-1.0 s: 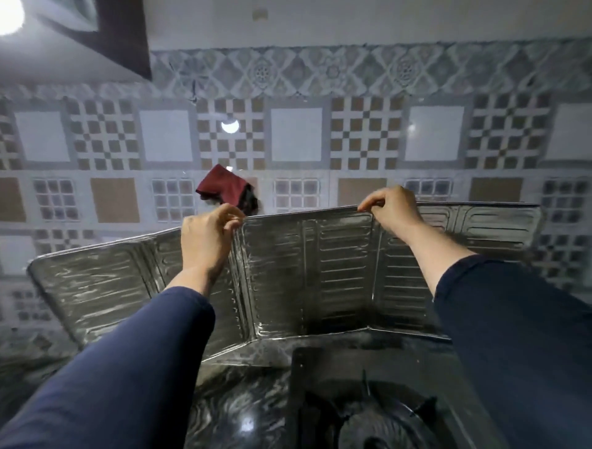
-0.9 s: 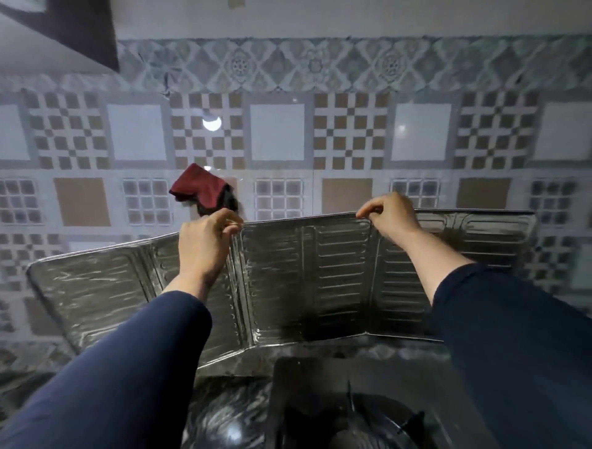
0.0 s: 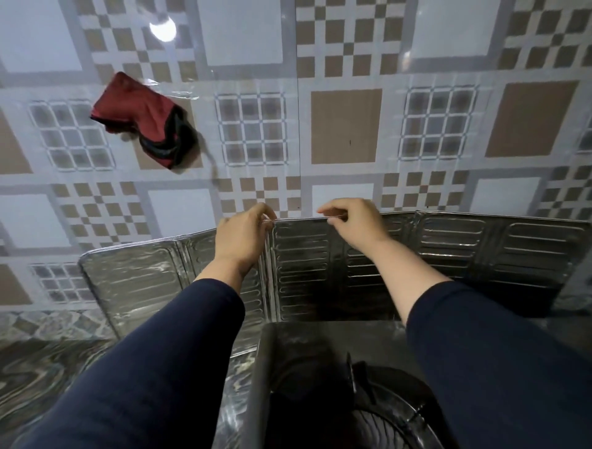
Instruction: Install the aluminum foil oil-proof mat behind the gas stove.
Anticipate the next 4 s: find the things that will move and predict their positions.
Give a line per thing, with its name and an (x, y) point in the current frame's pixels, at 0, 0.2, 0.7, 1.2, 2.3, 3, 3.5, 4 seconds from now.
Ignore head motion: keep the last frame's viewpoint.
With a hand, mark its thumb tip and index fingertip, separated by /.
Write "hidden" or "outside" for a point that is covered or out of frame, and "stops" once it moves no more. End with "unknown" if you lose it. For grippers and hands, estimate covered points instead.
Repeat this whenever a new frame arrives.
folding aluminum foil splatter guard: (339, 278) (332, 282) (332, 286) (348, 280) (317, 281) stops
left hand: (269, 220)/(272, 218) (249, 222)/(259, 216) (224, 226)/(245, 217) (251, 236)/(263, 219) (240, 227)/(250, 221) (240, 223)/(246, 219) (241, 225)/(242, 218) (248, 234)/(238, 218)
right hand: (330, 220)/(317, 212) (296, 222)/(283, 217) (294, 214)/(280, 214) (308, 212)/(294, 211) (281, 213)/(267, 213) (281, 218)/(266, 212) (276, 219)/(264, 212) (273, 219)/(261, 210)

